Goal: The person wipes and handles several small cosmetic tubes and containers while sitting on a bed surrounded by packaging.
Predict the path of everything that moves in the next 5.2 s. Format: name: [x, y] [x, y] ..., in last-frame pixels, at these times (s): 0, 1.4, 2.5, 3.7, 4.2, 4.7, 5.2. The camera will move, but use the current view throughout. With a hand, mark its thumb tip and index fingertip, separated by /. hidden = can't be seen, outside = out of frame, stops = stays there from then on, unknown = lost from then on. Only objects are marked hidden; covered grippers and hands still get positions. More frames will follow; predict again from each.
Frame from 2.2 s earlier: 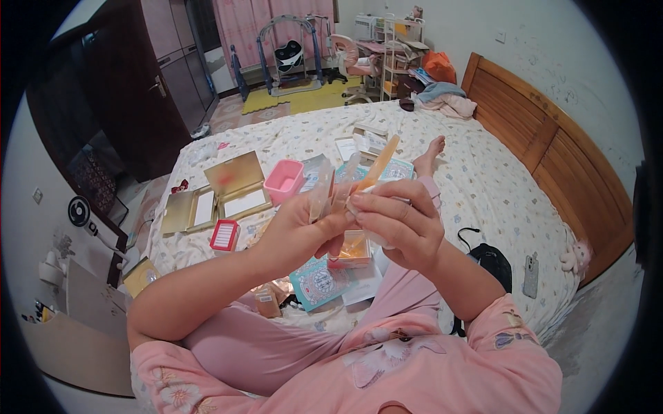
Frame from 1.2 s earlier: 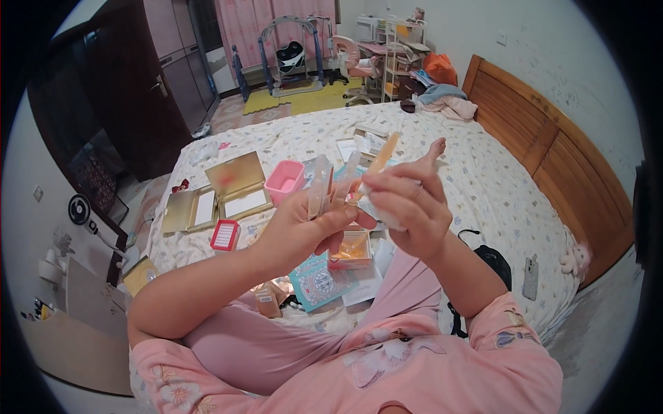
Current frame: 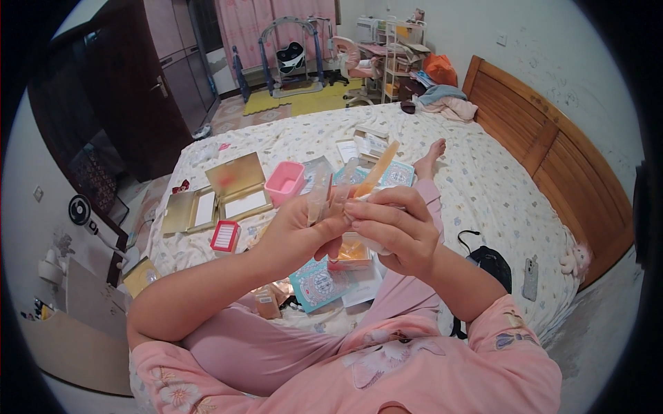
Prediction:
white wipe: [373, 230] [424, 237] [406, 242] [458, 197] [426, 235] [441, 183] [424, 244]
slim orange cosmetic tube: [378, 170] [428, 173] [408, 177] [415, 198] [405, 177] [410, 194] [421, 195]
slim clear cosmetic tube: [345, 183] hidden [368, 203] [377, 212] [375, 196] [377, 210] [389, 216]
slim clear cosmetic tube with peach contents: [328, 191] [376, 186] hidden hidden [357, 208] [360, 209] [368, 217]
slim translucent cosmetic tube: [317, 195] [367, 184] [347, 204] [359, 218] [345, 208] [346, 217] [354, 221]
left hand: [348, 218]/[361, 202] [401, 216]/[408, 198] [381, 230]/[386, 207] [399, 235]/[395, 209] [392, 226]/[395, 206] [394, 230]/[394, 227] [399, 239]/[400, 248]
right hand: [363, 238]/[360, 221] [419, 224]/[419, 215] [397, 235]/[397, 222] [441, 180]/[444, 170] [408, 224]/[414, 208] [436, 178]/[430, 161] [414, 244]/[430, 228]

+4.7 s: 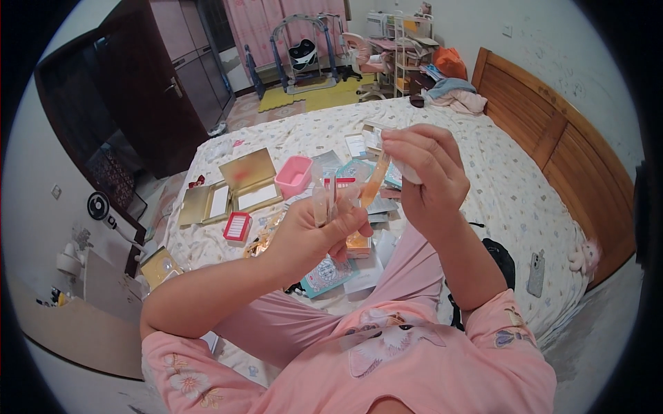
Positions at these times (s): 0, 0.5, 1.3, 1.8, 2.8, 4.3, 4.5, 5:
white wipe: [405, 168] [387, 222] [379, 212] [392, 206] [361, 206] [375, 200] [384, 203] [412, 194]
slim orange cosmetic tube: [376, 178] [388, 179] [392, 168] [387, 169] [388, 167] hidden hidden hidden
slim clear cosmetic tube: [348, 194] [358, 198] [350, 190] [347, 180] [345, 184] [351, 172] [364, 173] [376, 182]
slim translucent cosmetic tube: [320, 200] [326, 203] [316, 200] [315, 190] [313, 183] [321, 164] [329, 180] [343, 186]
left hand: [361, 210]/[367, 209] [365, 218]/[371, 228] [360, 212]/[367, 186] [356, 201]/[368, 183] [349, 202]/[364, 187] [345, 174]/[350, 169] [355, 185]/[358, 180] [363, 200]/[372, 197]
right hand: [403, 163]/[390, 147] [380, 223]/[388, 207] [382, 223]/[378, 218] [402, 217]/[393, 212] [366, 228]/[368, 213] [362, 189]/[361, 180] [372, 174]/[366, 170] [400, 165]/[395, 164]

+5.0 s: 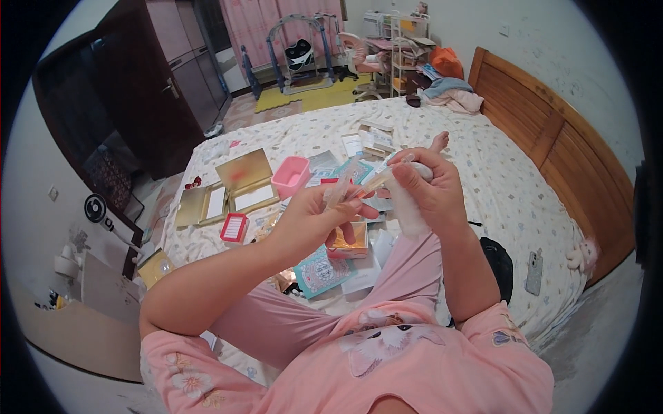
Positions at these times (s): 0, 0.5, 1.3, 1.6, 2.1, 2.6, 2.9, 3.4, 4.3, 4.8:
white wipe: [409, 195] [378, 216] [382, 204] [383, 185] [367, 213] [409, 178] [419, 181] [377, 217] [418, 179] [384, 211]
slim clear cosmetic tube: [373, 182] [385, 176] [393, 171] [367, 182] [381, 173] [377, 183] [376, 181] [386, 173] [383, 180] [385, 158]
slim translucent cosmetic tube: [340, 186] [336, 186] [334, 186] [326, 186] [329, 192] [331, 193] [327, 191] [323, 183] [337, 200] [327, 195]
left hand: [360, 201]/[369, 198] [354, 209]/[369, 188] [351, 209]/[369, 188] [346, 202]/[362, 180] [346, 209]/[364, 184] [352, 208]/[367, 187] [353, 203]/[365, 176] [346, 201]/[366, 184] [357, 208]/[370, 188] [352, 204]/[367, 177]
right hand: [398, 165]/[392, 164] [359, 213]/[372, 196] [377, 233]/[372, 214] [385, 203]/[376, 184] [367, 228]/[359, 213] [417, 172]/[403, 153] [419, 175]/[416, 157] [374, 218]/[372, 200] [408, 174]/[406, 153] [380, 203]/[375, 181]

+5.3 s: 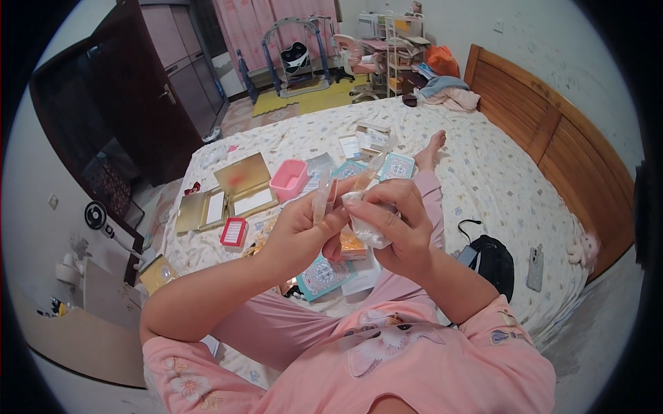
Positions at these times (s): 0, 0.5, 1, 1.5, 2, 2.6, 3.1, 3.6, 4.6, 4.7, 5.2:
white wipe: [368, 225] [406, 166] [386, 182] [378, 186] [363, 186] [397, 180] [411, 172] [374, 202] [382, 200] [399, 170] [364, 198]
slim clear cosmetic tube: [375, 168] [373, 175] [359, 176] hidden hidden hidden hidden hidden hidden hidden hidden
slim clear cosmetic tube with peach contents: [331, 195] [338, 193] [336, 187] [335, 181] [334, 177] [364, 181] [376, 175] [366, 160] [372, 156] [377, 177] [375, 158]
slim translucent cosmetic tube: [320, 197] [327, 195] [331, 185] [315, 172] [317, 175] [332, 185] [332, 189] [328, 195] [323, 199] [332, 208] [322, 200]
left hand: [344, 210]/[359, 181] [349, 207]/[361, 184] [338, 198]/[341, 200] [327, 179]/[326, 173] [334, 180]/[339, 180] [355, 196]/[365, 184] [355, 202]/[370, 193] [351, 208]/[366, 186] [351, 208]/[364, 183] [359, 217]/[371, 190] [349, 208]/[362, 181]
right hand: [361, 228]/[354, 205] [400, 161]/[394, 138] [375, 165]/[376, 154] [372, 177]/[378, 174] [362, 170]/[363, 166] [388, 162]/[394, 152] [402, 156]/[408, 146] [373, 205]/[367, 186] [381, 194]/[372, 183] [399, 162]/[391, 149] [369, 216]/[361, 204]

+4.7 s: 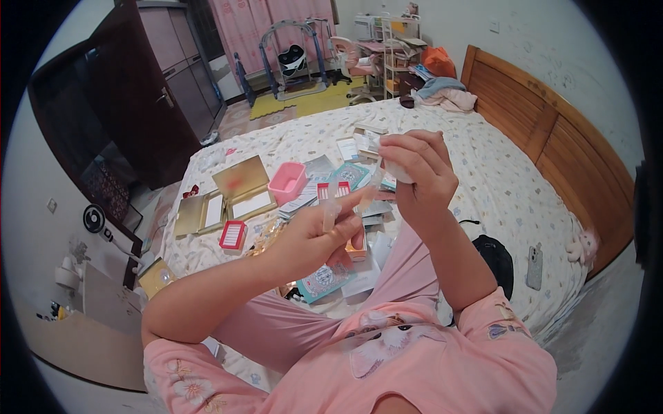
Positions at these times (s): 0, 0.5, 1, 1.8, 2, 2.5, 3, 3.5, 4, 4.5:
white wipe: [397, 171] [362, 199] [359, 201] [407, 181] [407, 181] [373, 214] [402, 174] [376, 209] [371, 220] [370, 220]
slim clear cosmetic tube with peach contents: [375, 178] [372, 159] [368, 160] [374, 176] [371, 177] [367, 168] [371, 181] [364, 165] stops
slim translucent cosmetic tube: [330, 209] [321, 201] [317, 198] [325, 198] [322, 194] [306, 190] [331, 205] [323, 203] stops
left hand: [357, 218]/[369, 191] [348, 209]/[359, 183] [344, 205]/[356, 180] [349, 202]/[360, 182] [346, 196]/[356, 184] [338, 198]/[352, 176] [353, 209]/[363, 188] [349, 212]/[362, 191] [346, 209]/[360, 189] [344, 208]/[358, 189]
right hand: [397, 163]/[389, 150] [368, 216]/[360, 205] [362, 218]/[355, 209] [396, 163]/[399, 151] [399, 163]/[403, 150] [366, 208]/[359, 193] [390, 161]/[391, 148] [371, 206]/[361, 193] [364, 216]/[356, 205] [368, 224]/[355, 207]

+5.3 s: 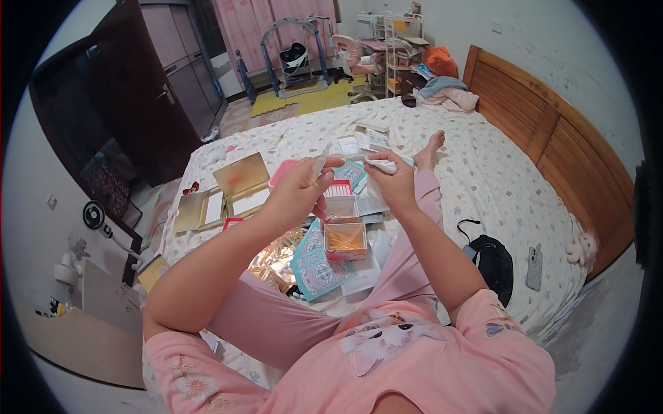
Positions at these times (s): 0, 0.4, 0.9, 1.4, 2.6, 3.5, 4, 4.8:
white wipe: [380, 169] [371, 200] [381, 207] [402, 184] [399, 182] [375, 216] [403, 183] [379, 199]
slim translucent cosmetic tube: [319, 166] [320, 171] [341, 195] [361, 186] [361, 190] [357, 190] [360, 190] [347, 187]
left hand: [334, 173]/[342, 167] [338, 179]/[341, 172] [355, 214]/[350, 210] [354, 202]/[370, 183] [356, 209]/[370, 181] [351, 211]/[366, 183] [355, 212]/[365, 178] [347, 201]/[354, 177]
right hand: [365, 165]/[368, 160] [364, 203]/[368, 197] [363, 205]/[364, 194] [391, 172]/[392, 159] [390, 185]/[387, 161] [367, 216]/[362, 199] [394, 171]/[391, 162] [370, 195]/[364, 173]

